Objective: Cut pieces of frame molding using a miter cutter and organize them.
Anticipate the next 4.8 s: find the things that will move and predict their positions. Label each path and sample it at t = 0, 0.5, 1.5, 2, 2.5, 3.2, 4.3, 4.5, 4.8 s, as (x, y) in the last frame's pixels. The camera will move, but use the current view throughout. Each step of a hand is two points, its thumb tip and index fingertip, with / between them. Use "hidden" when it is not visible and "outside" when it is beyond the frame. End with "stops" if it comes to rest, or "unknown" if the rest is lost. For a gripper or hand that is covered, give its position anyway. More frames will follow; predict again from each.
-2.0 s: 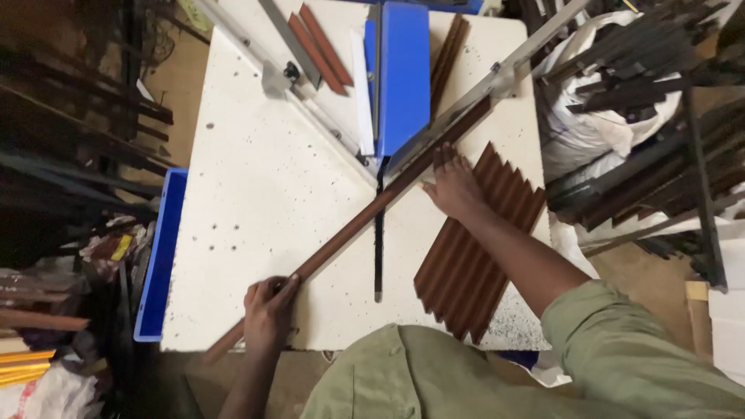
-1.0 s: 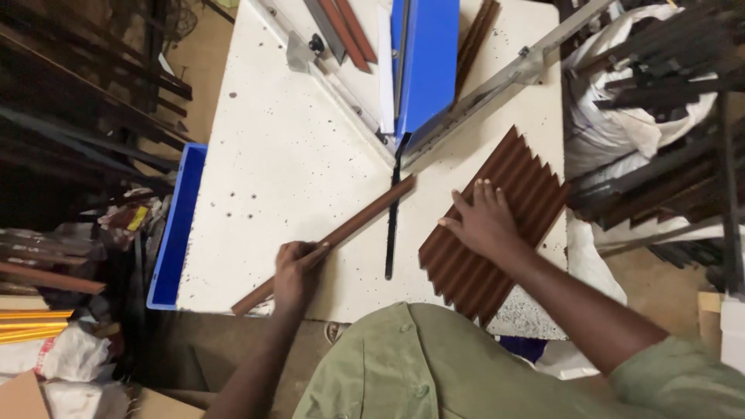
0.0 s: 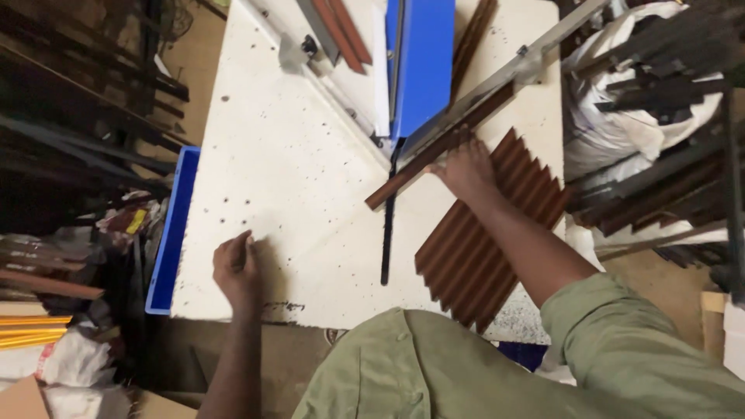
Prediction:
brown molding piece: (440, 145) (441, 145) (345, 180) (361, 138) (349, 110) (271, 200) (269, 171) stops
brown molding piece: (464, 196) (464, 196) (464, 196) (464, 196) (464, 196) (402, 170) (357, 116) (352, 110) (303, 172)
left hand: (249, 240)/(250, 235) (255, 227)/(255, 222) (372, 194)/(349, 171) (367, 158)/(355, 123) (379, 149)/(352, 100) (323, 220)/(317, 206) (381, 151)/(353, 99) (383, 149)/(354, 96) (345, 190)/(322, 163)
right hand: (425, 169)/(455, 145) (426, 155)/(456, 133) (404, 216)/(404, 188) (532, 257)/(534, 237) (527, 230)/(526, 208) (475, 175)/(466, 161) (531, 240)/(530, 230) (514, 203)/(508, 196) (520, 178)/(514, 165)

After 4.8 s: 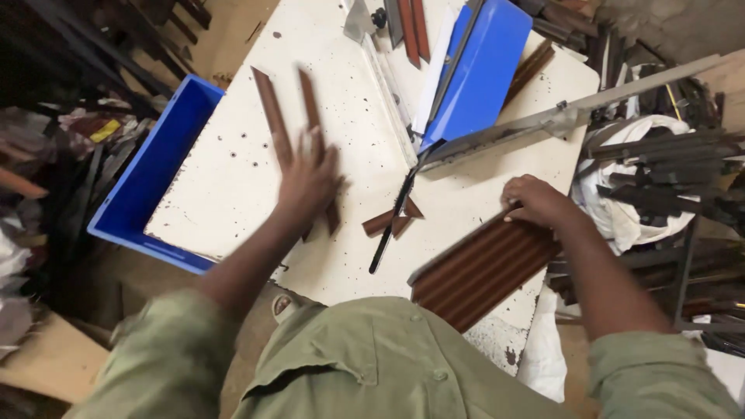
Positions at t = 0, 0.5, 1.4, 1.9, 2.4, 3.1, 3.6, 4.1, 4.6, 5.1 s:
brown molding piece: (319, 149) (262, 165) stops
brown molding piece: (468, 242) (355, 188) (384, 112) (319, 163) (251, 153) stops
brown molding piece: (476, 254) (476, 254) (476, 254) (470, 267) (366, 205) (367, 115) (361, 96) (230, 201) (247, 164) (247, 164)
brown molding piece: (483, 264) (483, 264) (483, 264) (483, 264) (483, 264) (483, 264) (468, 241) (423, 192) (354, 164) (378, 109)
left hand: (348, 180)/(332, 146) (382, 214)/(369, 179) (392, 152)/(384, 94) (341, 202)/(340, 163) (368, 217)/(355, 178) (383, 157)/(369, 96) (387, 130)/(376, 81) (280, 217)/(284, 196) (356, 151)/(345, 129) (382, 133)/(373, 78)
right hand: (508, 220)/(507, 206) (423, 223)/(418, 213) (534, 301)/(536, 291) (515, 233)/(513, 224) (436, 219)/(434, 207) (525, 291)/(525, 277) (507, 230)/(504, 207) (479, 214)/(482, 199) (496, 297)/(499, 284) (543, 288)/(550, 277)

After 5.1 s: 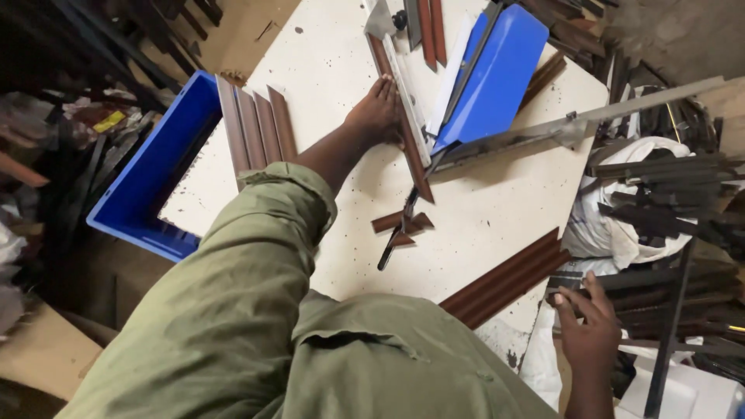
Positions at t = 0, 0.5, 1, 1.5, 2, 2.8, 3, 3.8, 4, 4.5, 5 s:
brown molding piece: (399, 119) (372, 122) (316, 140) stops
brown molding piece: (498, 269) (496, 278) (398, 200) (382, 150) (395, 108) (325, 162) (324, 129) stops
brown molding piece: (505, 279) (505, 279) (505, 279) (505, 279) (505, 279) (419, 184) (392, 181) (394, 115) (393, 107) (310, 140) (313, 122)
brown molding piece: (516, 290) (516, 290) (516, 290) (516, 290) (516, 290) (516, 290) (516, 290) (516, 290) (520, 275) (492, 227) (388, 153)
left hand: (401, 142)/(395, 89) (381, 152)/(378, 119) (374, 224)/(366, 189) (384, 164)/(379, 125) (399, 153)/(390, 94) (361, 212)/(355, 185) (392, 187)/(379, 158) (396, 146)/(390, 87) (396, 143)/(390, 86) (329, 186)/(313, 152) (394, 159)/(387, 133)
right hand: (556, 299)/(563, 289) (538, 265)/(529, 248) (450, 228)/(449, 219) (535, 317)/(538, 304) (556, 292)/(562, 279) (457, 225)/(460, 214) (468, 243)/(462, 230) (539, 306)/(537, 294) (541, 287)/(531, 267) (519, 257)/(523, 240) (503, 282)/(504, 269)

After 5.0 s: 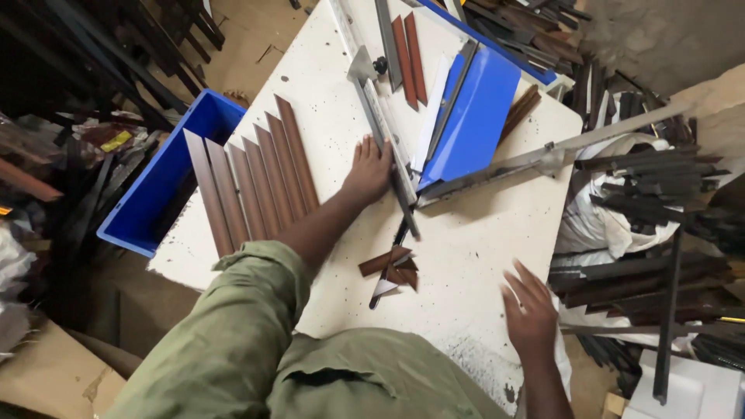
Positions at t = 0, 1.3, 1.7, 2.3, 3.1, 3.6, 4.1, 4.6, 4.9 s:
brown molding piece: (213, 205) (213, 205) (213, 205) (244, 188) (228, 160) hidden hidden hidden hidden
brown molding piece: (232, 207) (232, 207) (232, 207) (244, 211) (208, 193) hidden hidden hidden hidden
brown molding piece: (250, 209) (250, 209) (250, 209) (256, 224) (211, 214) hidden hidden hidden hidden
brown molding piece: (265, 205) (265, 205) (265, 205) (273, 217) (233, 215) hidden hidden hidden hidden
brown molding piece: (279, 196) (279, 196) (279, 196) (305, 198) (280, 196) hidden hidden hidden hidden
brown molding piece: (290, 183) (290, 183) (290, 183) (316, 192) (297, 194) hidden hidden hidden hidden
brown molding piece: (300, 166) (300, 166) (300, 166) (327, 183) (300, 189) hidden hidden hidden hidden
brown molding piece: (387, 159) (395, 107) (332, 133) (293, 220) (220, 229) (132, 177) hidden hidden hidden
small molding offcuts: (392, 268) (392, 268) (392, 268) (392, 268) (392, 268) (392, 268) (404, 262) (522, 297) hidden
left hand: (393, 164)/(386, 138) (399, 142)/(389, 85) (362, 159)/(349, 121) (294, 213)/(254, 171) (135, 354)/(107, 331) (175, 399)/(160, 377) (228, 367)/(224, 337) (276, 397)/(272, 368) outside
right hand: (505, 288)/(506, 275) (544, 306)/(546, 293) (506, 286)/(506, 273) (328, 236)/(329, 221) (294, 230)/(317, 187) (195, 140)/(188, 119) (355, 254)/(371, 225) (493, 284)/(510, 264) (523, 278)/(534, 262)

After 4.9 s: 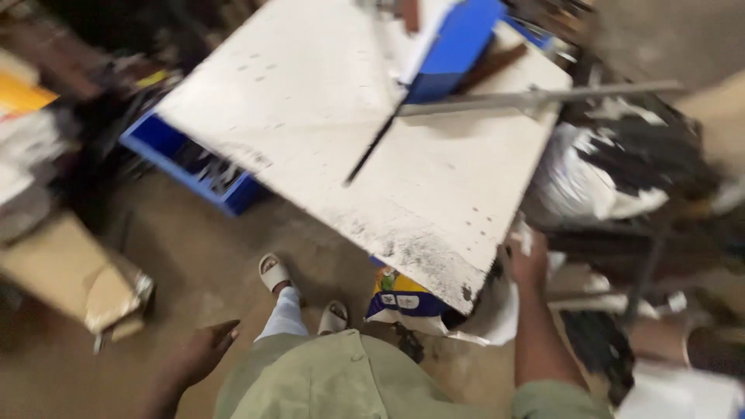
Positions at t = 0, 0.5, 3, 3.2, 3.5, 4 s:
left hand: (233, 336)/(234, 325) outside outside outside outside outside
right hand: (517, 236)/(532, 226) (285, 264)/(299, 267) unknown

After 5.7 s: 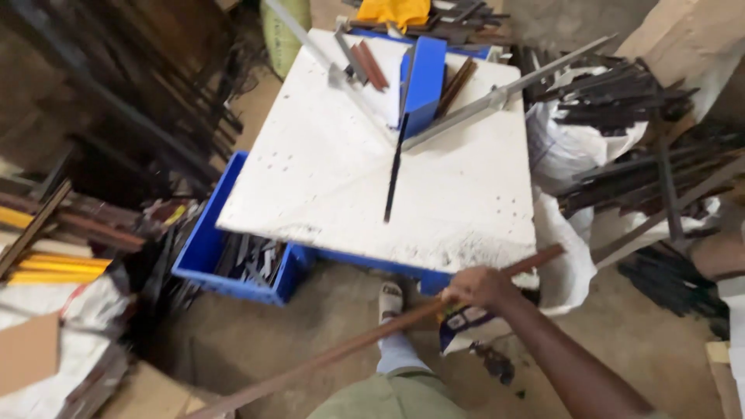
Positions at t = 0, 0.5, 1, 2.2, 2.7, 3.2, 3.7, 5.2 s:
long brown molding strip: (372, 335) (345, 217) (349, 200) (319, 203) (278, 232) (351, 200) (350, 195) (342, 206)
right hand: (445, 304)/(451, 293) (430, 171)/(445, 148) (430, 151)/(449, 130) (437, 152)/(457, 132) (433, 211)/(441, 190) (446, 137)/(461, 136) (437, 159)/(453, 136) (440, 169)/(448, 157)

